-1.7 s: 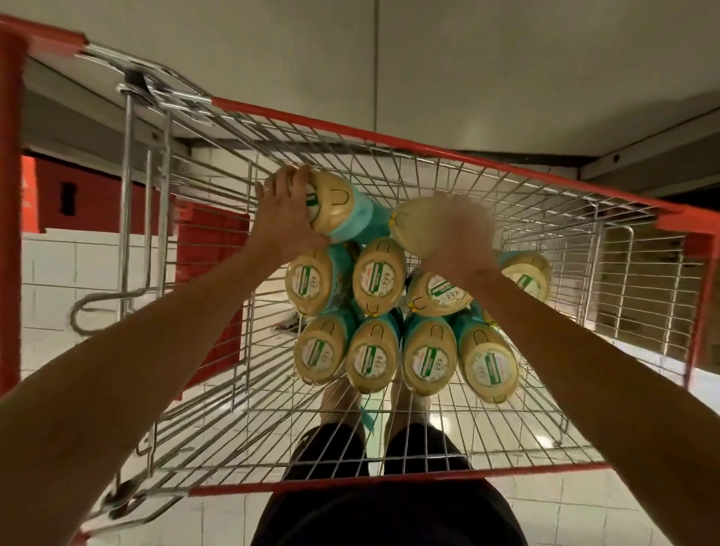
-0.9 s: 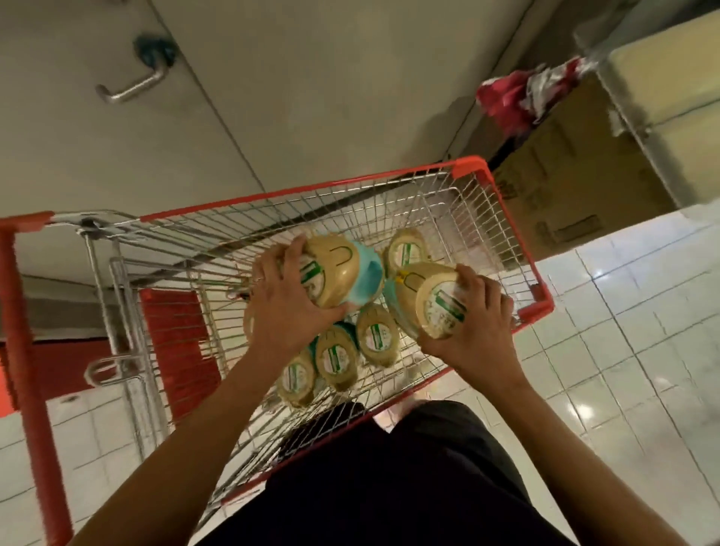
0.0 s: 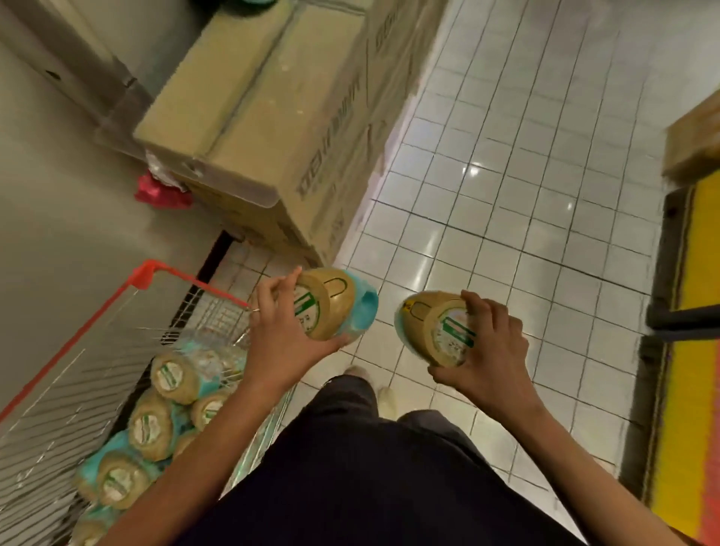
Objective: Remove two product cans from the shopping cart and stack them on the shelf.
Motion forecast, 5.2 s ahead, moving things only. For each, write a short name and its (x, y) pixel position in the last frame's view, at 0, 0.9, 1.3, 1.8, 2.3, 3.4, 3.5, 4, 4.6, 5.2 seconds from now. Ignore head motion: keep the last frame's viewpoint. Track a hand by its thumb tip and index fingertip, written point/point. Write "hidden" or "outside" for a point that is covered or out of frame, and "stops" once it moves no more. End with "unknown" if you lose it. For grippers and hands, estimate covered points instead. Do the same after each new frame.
teal can with gold lid: (331, 304) (440, 43) outside outside outside outside outside outside outside outside
teal can with gold lid: (436, 328) (500, 131) (513, 48) outside outside outside outside outside outside outside
left hand: (357, 337)/(299, 265) (453, 71)/(416, 28) outside outside outside outside outside outside outside outside
right hand: (431, 372)/(463, 298) (498, 134)/(537, 80) (528, 39)/outside outside outside outside outside outside outside outside

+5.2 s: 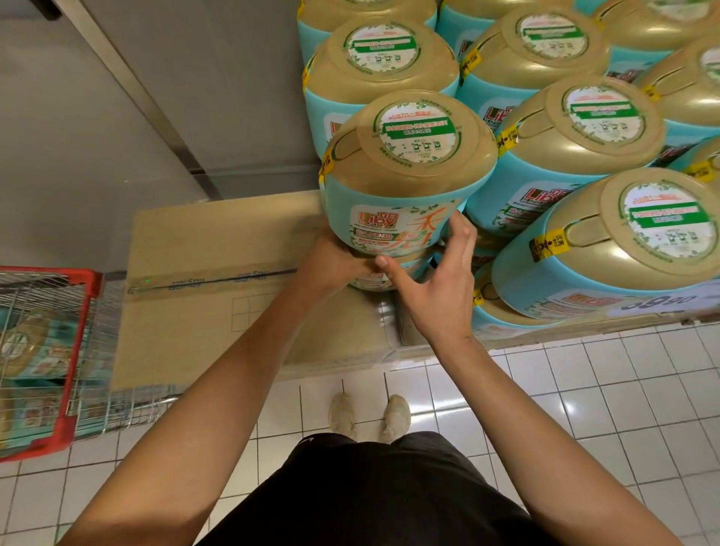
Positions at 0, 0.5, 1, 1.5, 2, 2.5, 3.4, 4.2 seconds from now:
left hand: (388, 270)/(377, 227) (387, 271)/(370, 233) (395, 268)/(369, 230) (376, 280)/(341, 226) (331, 294)/(330, 284) (340, 469)/(348, 458) outside outside
right hand: (380, 253)/(444, 208) (356, 254)/(441, 209) (371, 261)/(443, 208) (387, 286)/(437, 250) (404, 326)/(401, 313) (429, 415)/(424, 416) outside outside

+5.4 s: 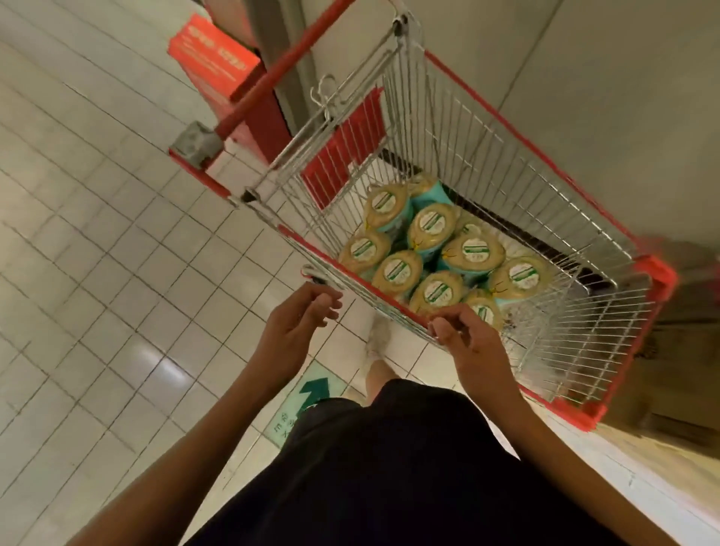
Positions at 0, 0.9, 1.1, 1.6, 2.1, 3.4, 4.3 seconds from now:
teal can with gold lid: (387, 208) (387, 208) (387, 208) (401, 208) (415, 182) outside outside
teal can with gold lid: (432, 229) (432, 229) (432, 229) (436, 225) (454, 203) outside outside
left hand: (323, 295)/(338, 296) (402, 193)/(399, 191) (396, 197)/(387, 188) (411, 217)/(389, 186) (419, 196)/(409, 153) outside outside
right hand: (436, 318)/(430, 319) (433, 204)/(448, 207) (418, 206)/(459, 217) (411, 213)/(455, 225) (430, 193)/(485, 206) outside outside

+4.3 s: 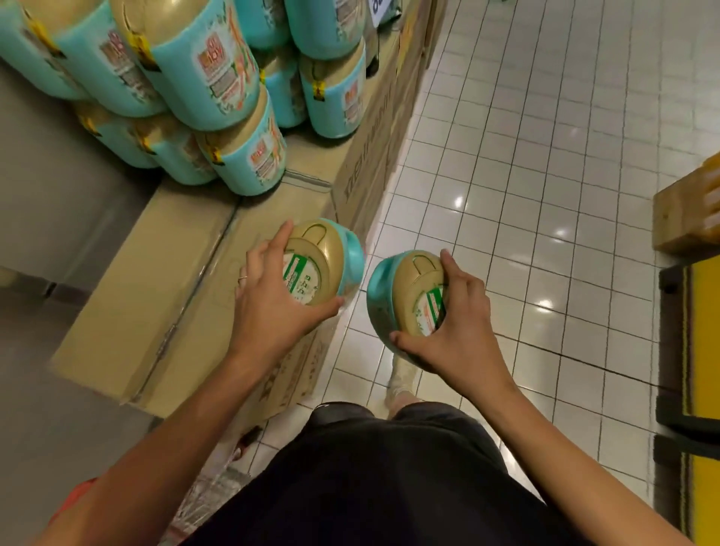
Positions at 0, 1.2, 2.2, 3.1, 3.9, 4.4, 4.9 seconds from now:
teal can with gold lid: (319, 263) (302, 118) (304, 98) hidden (313, 160) (304, 165) (313, 165)
teal can with gold lid: (409, 303) (371, 136) (397, 119) (275, 61) (266, 64) (269, 60) (271, 56)
left hand: (344, 301)/(288, 217) (326, 138)/(289, 101) (318, 128)/(301, 108) (307, 141)/(253, 140) (296, 146)/(244, 127) (309, 146)/(253, 107) (311, 165)/(257, 141)
right hand: (391, 338)/(447, 253) (369, 171)/(386, 102) (394, 147)/(397, 77) (315, 126)/(326, 36) (314, 136)/(331, 81) (314, 134)/(332, 88) (338, 138)/(349, 108)

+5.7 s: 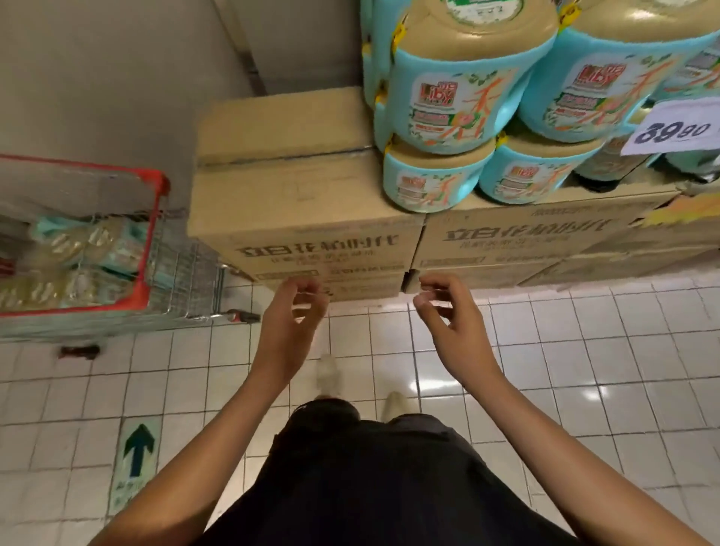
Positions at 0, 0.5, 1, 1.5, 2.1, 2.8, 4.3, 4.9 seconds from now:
teal can with gold lid: hidden (52, 232) (52, 232) (52, 232) (52, 232) (52, 232) (39, 227) outside
teal can with gold lid: hidden hidden (69, 249) (69, 249) (69, 249) (69, 249) (55, 248) outside
left hand: (325, 295)/(322, 287) (83, 478)/(77, 467) outside outside outside outside (20, 249)/(23, 215) outside
right hand: (418, 296)/(419, 281) (161, 391)/(158, 381) outside outside outside outside (43, 265)/(58, 232) outside

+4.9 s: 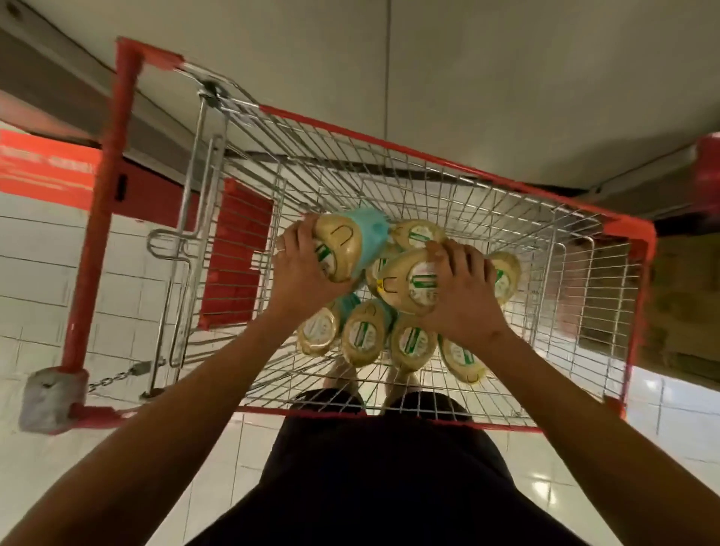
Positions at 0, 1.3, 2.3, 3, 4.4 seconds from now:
teal can with gold lid: (349, 242) (531, 486) outside outside outside
teal can with gold lid: (412, 280) outside outside outside outside
left hand: (362, 279)/(313, 221) (504, 544)/(572, 450) outside outside outside
right hand: (399, 319)/(433, 246) outside outside outside outside

